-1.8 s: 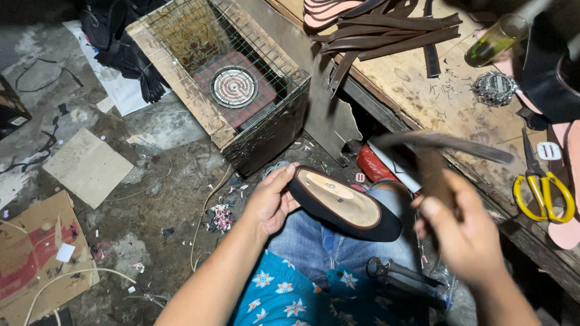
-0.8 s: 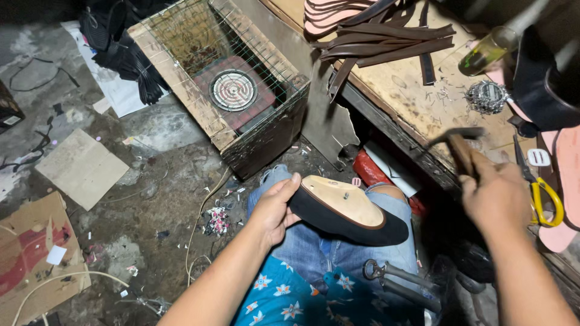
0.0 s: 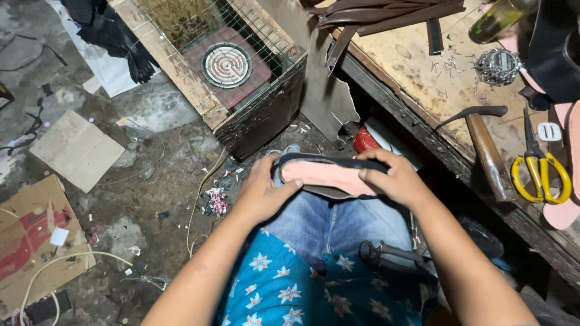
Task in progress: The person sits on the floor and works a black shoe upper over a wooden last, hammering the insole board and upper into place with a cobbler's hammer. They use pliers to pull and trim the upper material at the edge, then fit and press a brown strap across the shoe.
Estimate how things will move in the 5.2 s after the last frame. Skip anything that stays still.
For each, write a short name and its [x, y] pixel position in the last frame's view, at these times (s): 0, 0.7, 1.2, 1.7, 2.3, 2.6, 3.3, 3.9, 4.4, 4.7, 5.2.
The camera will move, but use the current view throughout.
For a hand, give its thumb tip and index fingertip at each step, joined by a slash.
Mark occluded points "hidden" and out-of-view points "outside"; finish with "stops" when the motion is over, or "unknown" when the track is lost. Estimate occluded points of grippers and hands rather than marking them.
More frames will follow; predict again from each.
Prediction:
black shoe upper on wooden last: [328, 177] [328, 177] [328, 189] [326, 187] [330, 183] [332, 186] [328, 179] [331, 178] [335, 176] stops
metal lasting pliers: [388, 256] [375, 254] [348, 236] [329, 223] [320, 211] [323, 218] [338, 203] [351, 196] [354, 208] [351, 211] [361, 195]
left hand: [300, 180]/[279, 151] [294, 188]/[283, 171] [294, 221]/[307, 196] [292, 215]/[304, 192] [294, 204]/[301, 178] [295, 209]/[304, 182] [309, 190]/[312, 164] [314, 192]/[313, 165] [333, 181]/[335, 158] stops
right hand: [361, 174]/[359, 158] [371, 255]/[377, 228] [342, 246]/[342, 227] [324, 235]/[334, 227] [321, 224]/[328, 214] [325, 233]/[331, 221] [345, 215]/[350, 208] [352, 206]/[361, 200] [348, 216]/[343, 204] [354, 211]/[340, 202] [356, 201]/[361, 192]

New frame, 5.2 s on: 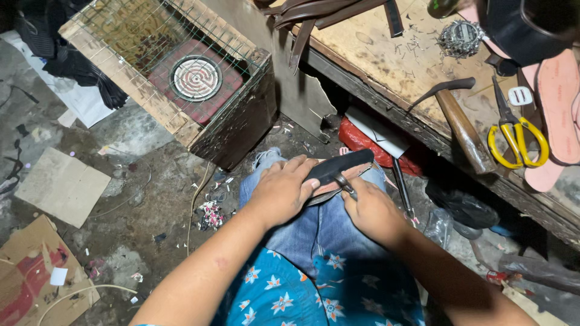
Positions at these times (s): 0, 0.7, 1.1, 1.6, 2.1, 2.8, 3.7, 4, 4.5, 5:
black shoe upper on wooden last: [322, 174] [323, 174] [323, 175] [320, 175] [318, 185] [319, 184] [315, 186] [321, 189] [334, 204] [371, 237]
wooden-handled cobbler's hammer: [459, 121] [459, 121] [459, 121] [459, 121] [457, 117] [369, 185] [367, 192] [381, 180] [463, 122] [468, 129]
metal lasting pliers: [348, 187] [345, 189] [345, 187] [362, 242] [375, 248] stops
left hand: [318, 183]/[318, 159] [330, 177]/[324, 163] [333, 181]/[322, 161] [338, 181]/[323, 166] [317, 199]/[320, 169] [310, 197]/[313, 177] [298, 200]/[305, 177] [296, 208]/[294, 181] [293, 237]/[309, 203] [362, 267]/[351, 209]
right hand: [344, 195]/[348, 184] [347, 201]/[353, 189] [360, 198]/[360, 193] [370, 250]/[360, 223] [453, 139]/[473, 122] [367, 202]/[379, 195] [363, 213]/[374, 198] [377, 194]/[392, 182] [455, 158]/[476, 136] [382, 213]/[389, 184]

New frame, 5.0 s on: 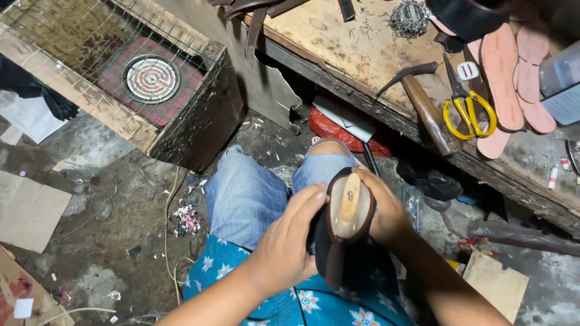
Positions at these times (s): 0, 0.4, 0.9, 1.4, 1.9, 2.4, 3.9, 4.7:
black shoe upper on wooden last: [344, 222] [354, 230] [308, 172] [295, 176] [294, 179] [294, 174] [292, 175] [272, 165]
metal lasting pliers: [346, 232] [343, 232] [340, 231] [360, 198] [345, 190] [338, 179] [338, 186] [289, 201]
left hand: [337, 251]/[319, 197] [347, 243]/[314, 183] [293, 188]/[284, 161] [314, 173]/[311, 146] [311, 189]/[315, 162] [311, 176]/[308, 152] [276, 201]/[271, 165] [258, 204]/[263, 165]
right hand: [355, 197]/[358, 168] [357, 179]/[350, 161] [321, 243]/[327, 205] [357, 212]/[354, 188] [345, 204]/[354, 186] [343, 193]/[347, 184] [335, 197]/[336, 182] [292, 214]/[291, 204]

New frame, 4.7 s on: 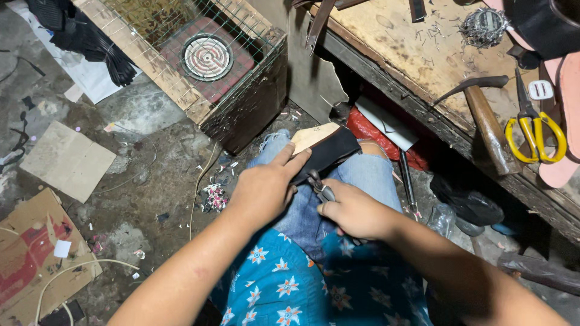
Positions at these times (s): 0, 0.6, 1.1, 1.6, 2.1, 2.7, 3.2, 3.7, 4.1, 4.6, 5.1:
metal lasting pliers: [324, 194] [323, 185] [320, 184] [318, 196] [323, 192] [320, 184] [322, 179] [329, 176] [331, 174] [335, 171] [338, 169]
left hand: [292, 191]/[304, 154] [301, 190]/[312, 151] [298, 189]/[310, 152] [303, 175]/[310, 154] [301, 185]/[313, 158] [306, 175]/[312, 151] [309, 169]/[314, 145] [313, 170]/[316, 146] [316, 167]/[316, 142] [321, 164]/[313, 146] [326, 160]/[311, 152]
right hand: [323, 207]/[323, 198] [327, 203]/[326, 171] [317, 192]/[321, 176] [322, 214]/[327, 197] [336, 204]/[339, 194] [336, 201]/[334, 188] [335, 193]/[336, 183] [336, 191]/[338, 178] [342, 185]/[346, 178] [351, 182]/[353, 174] [358, 176]/[359, 168]

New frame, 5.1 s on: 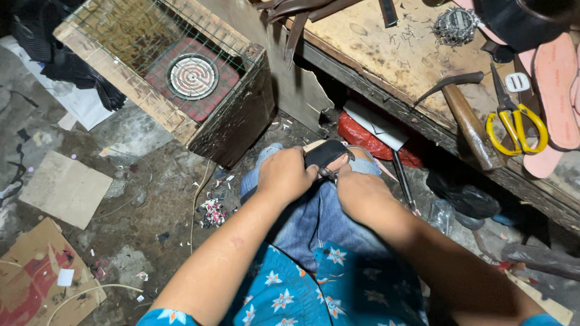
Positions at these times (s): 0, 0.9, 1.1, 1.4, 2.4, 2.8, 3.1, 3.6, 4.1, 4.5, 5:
black shoe upper on wooden last: [312, 160] [321, 160] [311, 168] [310, 185] [309, 188] [304, 186] [304, 186] [308, 187] [305, 186] [308, 176] [304, 182]
wooden-handled cobbler's hammer: [466, 118] [466, 118] [463, 112] [464, 112] [392, 204] [355, 196] [343, 191] [338, 205] [324, 196] [371, 182] [323, 189]
metal lasting pliers: [331, 176] [363, 235] stops
left hand: [315, 169]/[301, 161] [335, 165]/[313, 149] [309, 194]/[301, 154] [304, 196]/[315, 165] [303, 198]/[314, 169] [277, 206]/[286, 176] [279, 203]/[291, 174] [278, 208]/[291, 177] [278, 205]/[289, 177] [274, 195]/[287, 167] [278, 200]/[271, 185]
right hand: [349, 181]/[350, 173] [403, 184]/[418, 159] [445, 139]/[474, 119] [451, 135]/[470, 122] [369, 208]/[377, 197] [358, 216]/[369, 209] [349, 213]/[354, 209] [323, 215]/[335, 211] [340, 217]/[352, 202] [368, 202]/[380, 198] [342, 209]/[338, 170]

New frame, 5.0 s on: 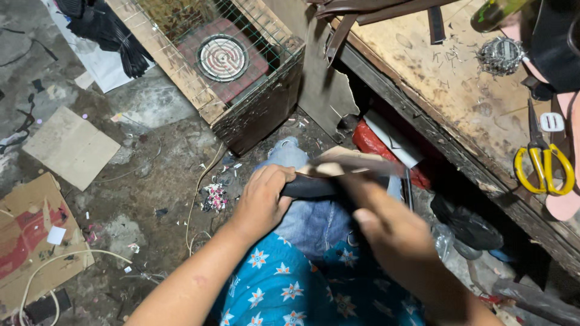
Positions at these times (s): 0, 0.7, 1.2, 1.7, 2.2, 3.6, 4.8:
black shoe upper on wooden last: [322, 181] [331, 171] [326, 159] [307, 174] [303, 164] [334, 171] [334, 197]
wooden-handled cobbler's hammer: [364, 190] [380, 192] [489, 151] [498, 160] stops
metal lasting pliers: [358, 241] [358, 241] [358, 241] [380, 248] [402, 272] hidden hidden
left hand: [292, 195]/[289, 179] [296, 194]/[291, 174] [315, 180]/[328, 138] [274, 135]/[326, 145] [271, 128]/[315, 138] [333, 171]/[330, 143] [301, 154]/[340, 156]
right hand: [362, 214]/[363, 175] [381, 214]/[390, 181] [481, 174]/[496, 147] [387, 269]/[393, 258] [415, 298]/[425, 296] [354, 248]/[367, 199] [357, 262]/[345, 235]

